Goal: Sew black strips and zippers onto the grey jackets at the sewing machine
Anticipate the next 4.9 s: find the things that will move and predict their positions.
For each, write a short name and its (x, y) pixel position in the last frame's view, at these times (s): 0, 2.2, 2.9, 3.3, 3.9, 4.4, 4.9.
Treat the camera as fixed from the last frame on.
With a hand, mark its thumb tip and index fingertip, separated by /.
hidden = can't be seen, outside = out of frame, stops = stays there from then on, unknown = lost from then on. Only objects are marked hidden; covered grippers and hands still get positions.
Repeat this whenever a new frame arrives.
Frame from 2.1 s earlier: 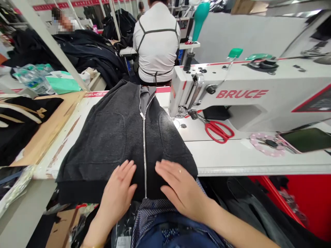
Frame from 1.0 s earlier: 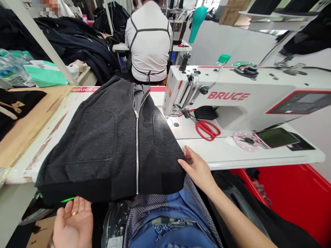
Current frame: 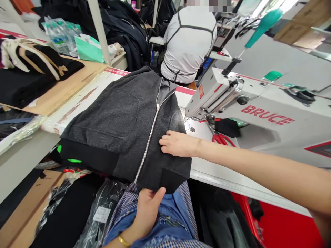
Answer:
grey zip jacket with black hem: (134, 131) (121, 127) (117, 130) (117, 129) (118, 134) (120, 134) (121, 132)
right hand: (166, 150)/(168, 150) (107, 152)/(113, 152) (113, 150)/(122, 151) (111, 152)/(122, 152) (120, 148)/(125, 143) (122, 141)/(126, 137) (123, 141)/(127, 135)

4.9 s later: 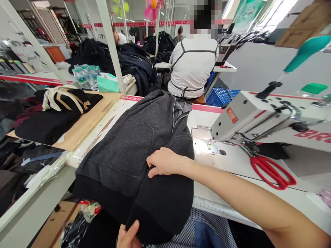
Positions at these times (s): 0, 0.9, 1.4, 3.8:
grey zip jacket with black hem: (142, 162) (166, 182) (181, 188) (211, 223)
left hand: (134, 218)/(138, 219) outside/(174, 242) (148, 146)/(135, 134) (205, 140)/(193, 139)
right hand: (149, 177)/(152, 168) (238, 234)/(220, 213) (227, 187)/(223, 170) (208, 121)/(200, 122)

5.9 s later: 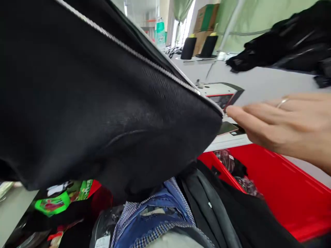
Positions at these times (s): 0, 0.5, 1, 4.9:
grey zip jacket with black hem: hidden (131, 159) (121, 157) hidden
right hand: (237, 133)/(218, 123) (240, 192)/(237, 199) (136, 135)/(141, 133) (110, 151)/(110, 151)

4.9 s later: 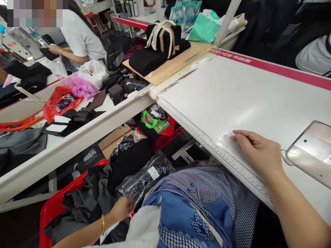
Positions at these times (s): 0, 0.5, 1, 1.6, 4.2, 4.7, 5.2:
white paper ticket with writing: hidden hidden hidden hidden (196, 166) (221, 178) (202, 161)
left hand: (137, 195)/(135, 196) (136, 157)/(129, 148) (134, 154)/(132, 152) (157, 110)/(155, 109) (190, 154)/(193, 157) (220, 171)/(218, 174) (208, 170)/(203, 164)
right hand: (240, 138)/(234, 133) (243, 136)/(238, 132) (242, 135)/(237, 132) (245, 133)/(240, 132) unknown

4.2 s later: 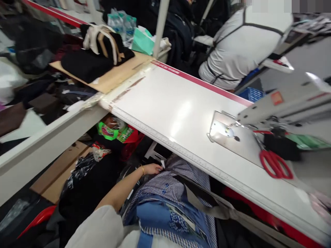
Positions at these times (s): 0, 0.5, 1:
white paper ticket with writing: (163, 164) (182, 167) (165, 161)
left hand: (156, 155)/(158, 156) (179, 161)/(179, 164) (171, 167)/(167, 163)

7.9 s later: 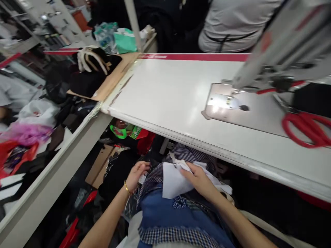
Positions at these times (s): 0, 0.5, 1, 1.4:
long beige fabric tie strap: (182, 165) (173, 156) (171, 153) hidden
white paper ticket with writing: (176, 181) (174, 175) (174, 172) (147, 131)
black fabric strip: hidden (120, 175) (115, 174) (97, 150)
left hand: (144, 163)/(145, 164) (120, 173)/(114, 171) (110, 166)/(109, 165) (80, 140)/(85, 132)
right hand: (179, 167)/(177, 170) (179, 163)/(179, 161) (179, 159)/(176, 154) (153, 148)/(153, 134)

